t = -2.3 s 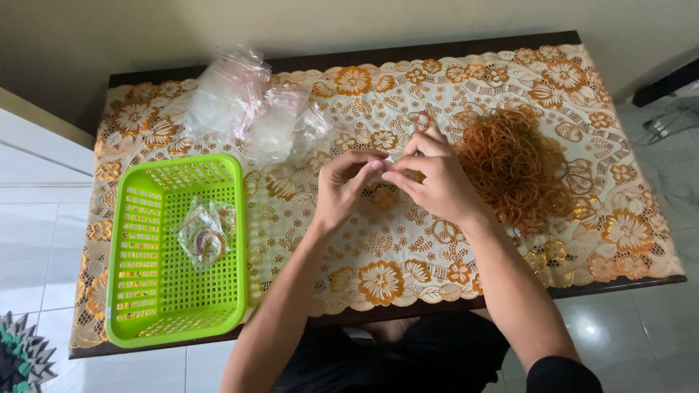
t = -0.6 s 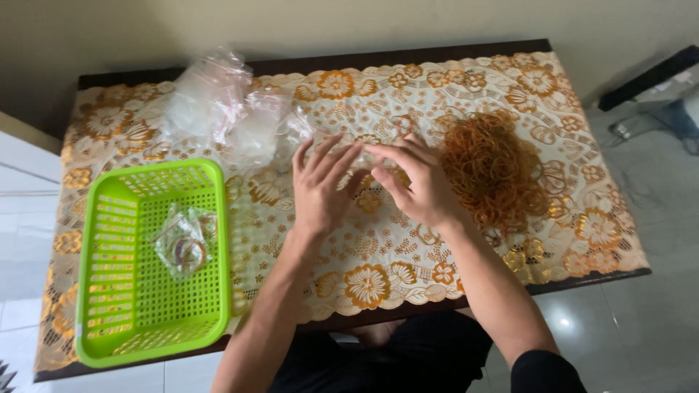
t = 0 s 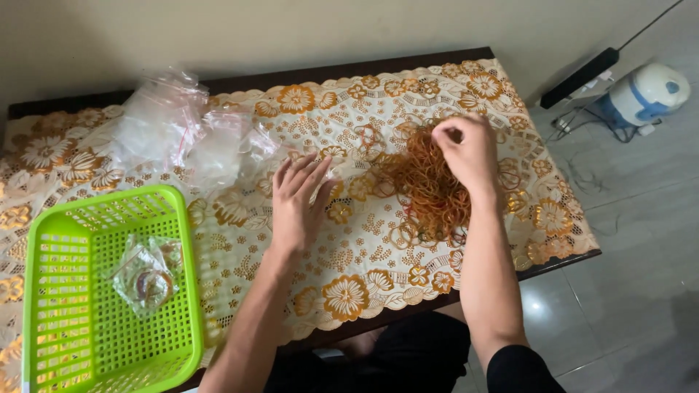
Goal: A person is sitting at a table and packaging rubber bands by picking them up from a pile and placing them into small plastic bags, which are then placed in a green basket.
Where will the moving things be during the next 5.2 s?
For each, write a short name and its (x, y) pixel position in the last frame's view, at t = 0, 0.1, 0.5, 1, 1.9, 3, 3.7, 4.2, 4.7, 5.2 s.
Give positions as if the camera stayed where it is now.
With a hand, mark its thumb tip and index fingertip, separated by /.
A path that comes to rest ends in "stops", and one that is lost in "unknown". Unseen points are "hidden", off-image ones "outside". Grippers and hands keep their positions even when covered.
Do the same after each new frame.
orange rubber band: (446, 133) (449, 125) (449, 121) (439, 117) (414, 128) (335, 175) hidden hidden hidden hidden
left hand: (333, 179)/(331, 157) (332, 179)/(329, 156) (333, 179)/(331, 157) (332, 180)/(331, 156) (335, 180)/(332, 158) (340, 186)/(335, 162) (318, 173)/(321, 152) (325, 171)/(329, 167) (317, 169)/(322, 164) (310, 167)/(312, 156)
right hand: (437, 130)/(433, 132) (444, 128)/(445, 124) (452, 118)/(449, 115) (451, 119)/(443, 105) (422, 129)/(421, 123) (342, 187)/(339, 178) (364, 164)/(358, 164) (361, 167)/(363, 164) (356, 170)/(362, 168) (363, 162)/(361, 151)

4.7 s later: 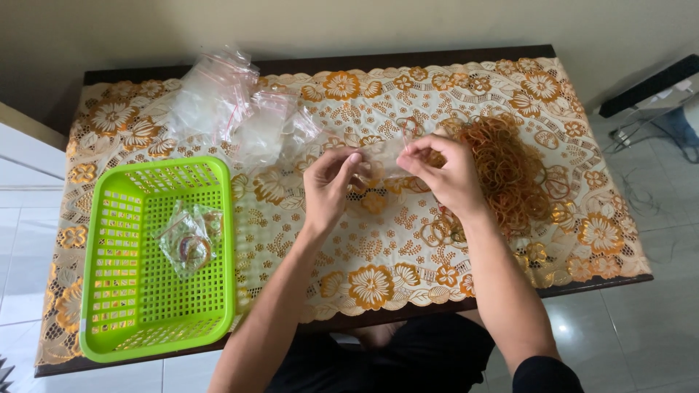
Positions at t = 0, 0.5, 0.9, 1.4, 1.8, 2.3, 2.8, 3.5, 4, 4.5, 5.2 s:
small clear zip bag: (381, 158) (377, 157) (374, 159) (370, 160) (368, 162) (358, 153) (366, 160) (367, 161) (367, 160) (370, 162) (373, 166)
orange rubber band: hidden hidden hidden hidden hidden (504, 127) (496, 116) (483, 123) (470, 121) (397, 158) (378, 163)
left hand: (359, 157)/(364, 153) (351, 155)/(355, 145) (389, 183)/(372, 138) (384, 177)/(371, 140) (379, 171)/(369, 143) (365, 166)/(362, 141) (370, 170)/(372, 148) (373, 169)/(373, 151) (373, 170)/(374, 152) (377, 173)/(377, 154) (376, 176)/(378, 154)
right hand: (397, 162)/(403, 161) (406, 154)/(405, 143) (405, 151)/(391, 142) (401, 164)/(377, 148) (406, 165)/(377, 151) (504, 129)/(502, 124) (498, 117)/(499, 114) (497, 119)/(492, 122) (478, 127)/(473, 123) (406, 157)/(399, 159) (379, 167)/(377, 173)

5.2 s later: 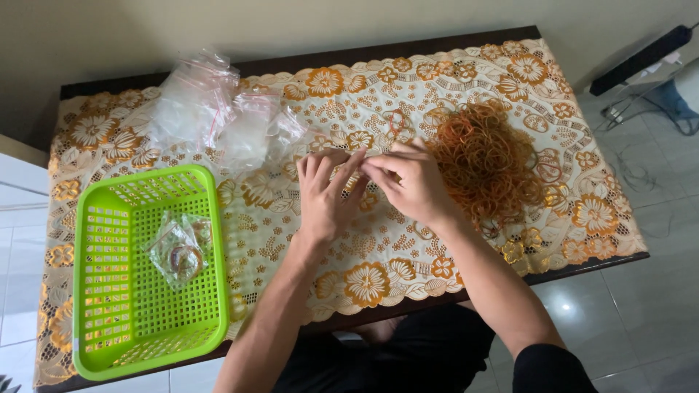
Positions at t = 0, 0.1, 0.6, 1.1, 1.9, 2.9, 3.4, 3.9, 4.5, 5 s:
small clear zip bag: (358, 164) (359, 164) (363, 141) (358, 149) (364, 148) (356, 162) (347, 161) (350, 159) stops
left hand: (363, 174)/(363, 151) (366, 172)/(362, 149) (350, 160)/(327, 128) (352, 157)/(349, 147) (351, 160)/(354, 152) (364, 172)/(355, 147) (351, 161)/(344, 144) stops
right hand: (365, 165)/(363, 171) (371, 162)/(373, 180) (386, 150)/(379, 151) (385, 151)/(383, 151) (395, 143)/(390, 145) (366, 173)/(354, 156) (474, 115)/(477, 118) (481, 119)/(482, 116) (488, 112)/(497, 111) (486, 113)/(500, 94)

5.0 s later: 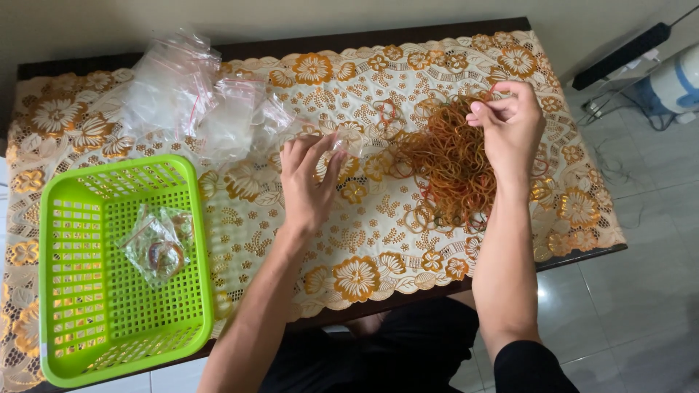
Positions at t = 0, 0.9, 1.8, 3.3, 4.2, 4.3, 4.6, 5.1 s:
orange rubber band: (476, 103) (442, 112) (362, 152) (356, 151) (367, 149) hidden hidden hidden
left hand: (339, 151)/(334, 135) (343, 155)/(340, 137) (350, 161)/(348, 142) (359, 170)/(348, 148) (356, 162)/(349, 149) (357, 161)/(350, 146) (358, 163)/(352, 145) (349, 157)/(355, 146)
right hand: (480, 105)/(495, 86) (448, 114)/(448, 108) (373, 149)/(367, 146) (362, 156)/(361, 157) (368, 156)/(370, 138) (368, 155)/(365, 151) (358, 166)/(362, 159) (366, 163)/(367, 160)

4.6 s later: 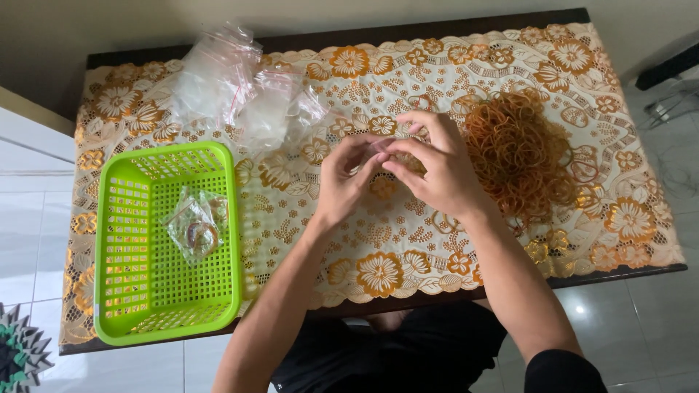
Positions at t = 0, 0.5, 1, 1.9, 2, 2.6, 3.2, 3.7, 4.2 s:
orange rubber band: hidden hidden hidden hidden hidden (501, 106) (510, 97) (449, 116) (402, 135)
right hand: (388, 160)/(392, 153) (397, 157)/(398, 154) (393, 166)/(397, 165) (398, 151)/(392, 137) (396, 153)/(390, 136) (502, 107)/(505, 101) (511, 96)/(522, 92) (461, 122)/(455, 116) (412, 133)/(413, 131)

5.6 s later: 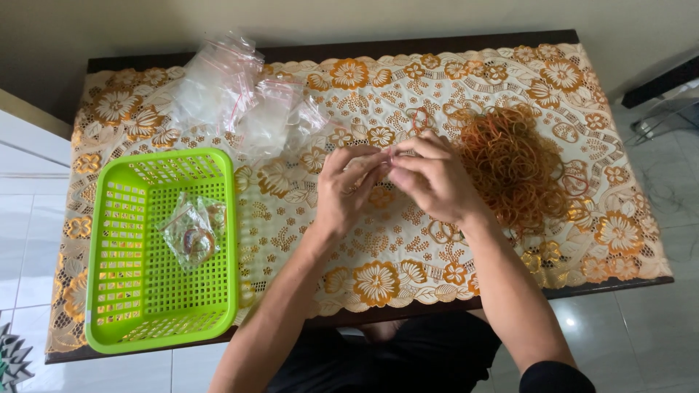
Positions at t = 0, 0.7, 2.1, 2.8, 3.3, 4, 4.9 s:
small clear zip bag: (387, 160) (391, 136) (390, 149) (386, 150) (392, 148) (375, 156) (392, 167)
left hand: (383, 168)/(385, 159) (369, 151)/(364, 130) (386, 169)/(376, 139) (386, 165)/(375, 139) (370, 153)/(364, 133) (388, 168)/(378, 143) (401, 187)/(389, 154)
right hand: (391, 173)/(391, 172) (417, 147)/(414, 143) (417, 148)/(410, 148) (410, 157)/(402, 145) (429, 139)/(413, 135) (419, 156)/(390, 148) (411, 152)/(405, 149)

